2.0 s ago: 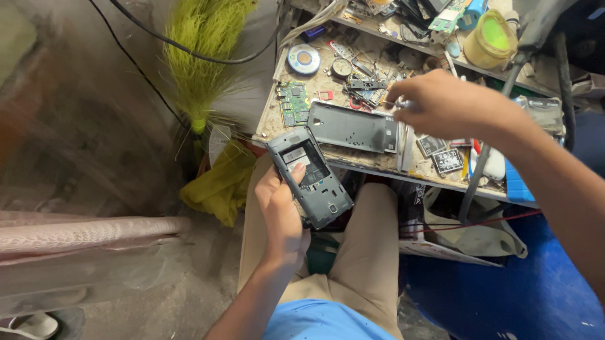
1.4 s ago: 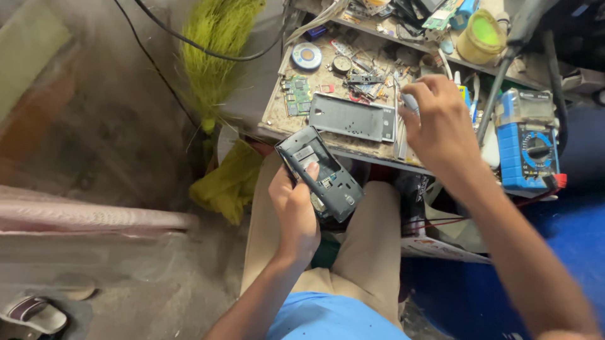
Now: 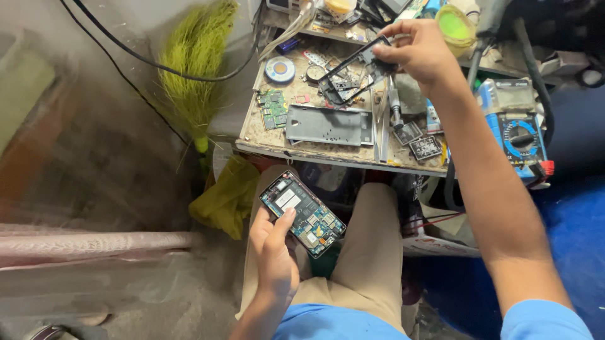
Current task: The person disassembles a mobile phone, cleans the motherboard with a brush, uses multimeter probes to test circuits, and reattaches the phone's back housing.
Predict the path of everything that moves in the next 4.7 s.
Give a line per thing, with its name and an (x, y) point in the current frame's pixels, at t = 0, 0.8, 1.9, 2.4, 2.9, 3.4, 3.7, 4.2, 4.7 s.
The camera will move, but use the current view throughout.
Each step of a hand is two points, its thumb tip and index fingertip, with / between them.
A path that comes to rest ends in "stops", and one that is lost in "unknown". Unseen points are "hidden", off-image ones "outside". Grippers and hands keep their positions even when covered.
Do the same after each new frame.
opened mobile phone body with motherboard: (303, 213) (309, 228) (341, 207) (398, 262) (384, 184) (368, 137) (366, 133) stops
black phone inner housing frame: (357, 72) (326, 91) stops
red and white toothbrush: (429, 97) (429, 97) (429, 97) (429, 97) (429, 97) (429, 97) (429, 97) (429, 97) (419, 88)
left hand: (290, 212)/(289, 192) (297, 223)/(297, 211) (316, 197)/(334, 196) (360, 222)/(413, 251) (383, 200)/(391, 184) (376, 181)/(347, 124) (369, 170)/(344, 132) (365, 168)/(338, 131) (366, 168)/(344, 137)
right hand: (376, 51)/(378, 39) (334, 58)/(330, 50) (371, 234)/(368, 218) (420, 221)/(424, 196) (402, 199)/(405, 179) (383, 148)/(387, 136) (381, 144)/(386, 139) (409, 141)/(414, 137) (419, 97)/(425, 87)

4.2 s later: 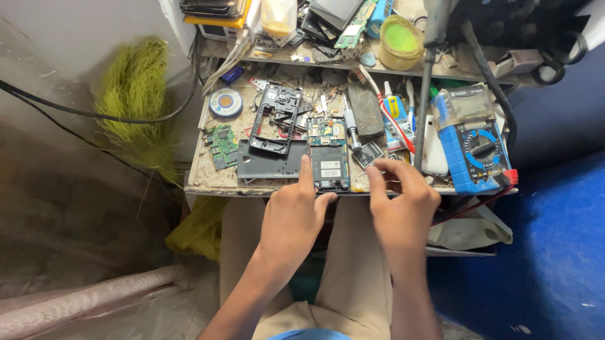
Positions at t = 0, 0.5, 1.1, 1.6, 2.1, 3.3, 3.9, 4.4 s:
red and white toothbrush: (388, 111) (381, 104) (382, 162) (361, 173) (354, 158) (339, 152) (349, 153) (353, 160)
left hand: (332, 197)/(301, 160) (333, 198)/(306, 167) (330, 192)/(316, 168) (329, 191)/(321, 173) stops
right hand: (374, 169)/(379, 162) (384, 113)/(388, 102) (386, 175)/(381, 169) (366, 188)/(370, 172) (357, 172)/(358, 159) (346, 157)/(346, 148) (359, 162)/(360, 154) (360, 176)/(362, 165)

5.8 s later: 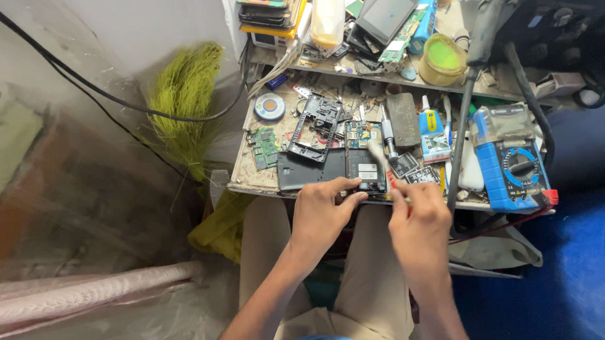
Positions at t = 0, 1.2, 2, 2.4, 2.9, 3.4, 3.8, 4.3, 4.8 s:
opened mobile phone body with motherboard: (365, 157) (361, 159) (359, 159) (354, 159) (349, 158) (354, 151) stops
red and white toothbrush: (391, 178) (395, 182) (398, 216) (401, 222) (417, 228) (552, 227) (510, 140) (464, 168) (464, 168)
left hand: (364, 197)/(356, 180) (362, 198)/(354, 182) (359, 198)/(352, 182) (361, 202)/(345, 182) (365, 208)/(350, 180) (398, 260)/(384, 216) (389, 309)/(387, 286) (416, 302)/(389, 300) (392, 241)/(382, 230)
right hand: (391, 196)/(393, 188) (395, 200)/(396, 191) (409, 226)/(409, 215) (394, 237)/(395, 225) (399, 237)/(400, 225) (500, 231)/(513, 212) (456, 161)/(464, 138) (482, 246)/(493, 242) (421, 222)/(418, 210)

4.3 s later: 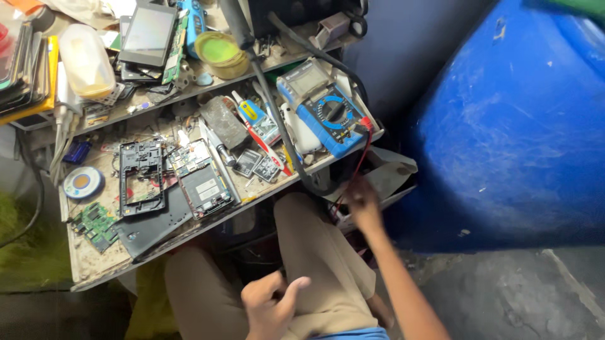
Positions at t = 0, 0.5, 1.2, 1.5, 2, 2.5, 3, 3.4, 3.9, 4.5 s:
red multimeter probe: (338, 203) (333, 210) (325, 220) (322, 224) (353, 239) (362, 252) (337, 282) (326, 302) (290, 272) (259, 252)
black multimeter probe: hidden hidden hidden hidden (337, 232) (321, 233) (344, 256) (380, 247) (286, 286) (259, 275)
left hand: (306, 276)/(286, 292) (287, 230)/(278, 226) (280, 216)/(295, 226) (302, 212)/(309, 214) (345, 234)/(347, 240) (335, 227)/(329, 217) (338, 291)/(347, 293) (320, 308)/(310, 290) (280, 312)/(281, 309) (263, 288)/(270, 288)
right hand: (343, 186)/(349, 177) (282, 205)/(275, 197) (296, 247)/(290, 229) (331, 234)/(325, 229) (375, 187)/(363, 191) (351, 257)/(346, 270) (381, 205)/(359, 211) (416, 210)/(403, 219) (311, 312)/(298, 260) (339, 276)/(347, 259)

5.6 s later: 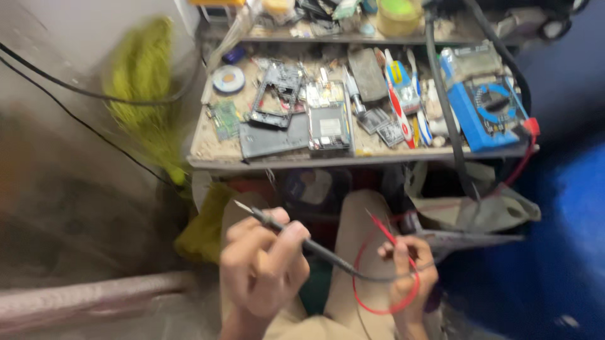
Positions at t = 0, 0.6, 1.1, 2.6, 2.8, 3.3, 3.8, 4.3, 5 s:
red multimeter probe: (386, 232) (403, 154) (369, 108) (361, 110) (363, 109) (359, 111) stops
black multimeter probe: (282, 229) (293, 179) (304, 135) (306, 120) stops
left hand: (290, 225)/(299, 228) (310, 156)/(300, 155) (318, 118)/(306, 107) (318, 112)/(306, 112) (320, 112)/(309, 114) (319, 115)/(310, 116) stops
right hand: (400, 248)/(399, 245) (397, 171)/(405, 155) (377, 107)/(369, 104) (366, 104)/(360, 107) (365, 103)/(359, 104) (362, 105)/(357, 108) stops

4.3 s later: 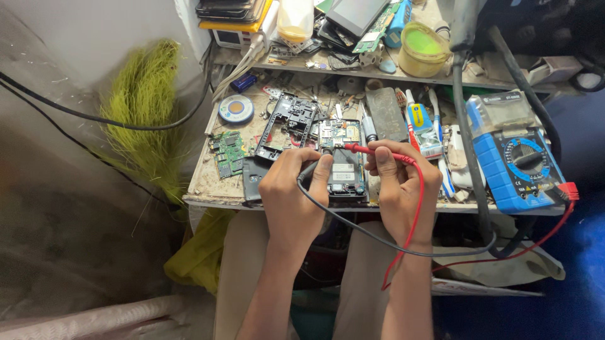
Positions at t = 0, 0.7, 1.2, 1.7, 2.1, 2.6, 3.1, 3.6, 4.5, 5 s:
red multimeter probe: (375, 152) (375, 152) (391, 139) (371, 129) (367, 130) stops
black multimeter probe: (315, 164) (313, 164) (300, 157) (302, 151) stops
left hand: (327, 156)/(317, 158) (325, 157)/(315, 158) (316, 152)/(305, 149) (319, 143)/(308, 141) stops
right hand: (378, 147)/(372, 146) (379, 148)/(373, 148) (395, 134)/(388, 133) (376, 122)/(368, 124) (370, 122)/(363, 127) stops

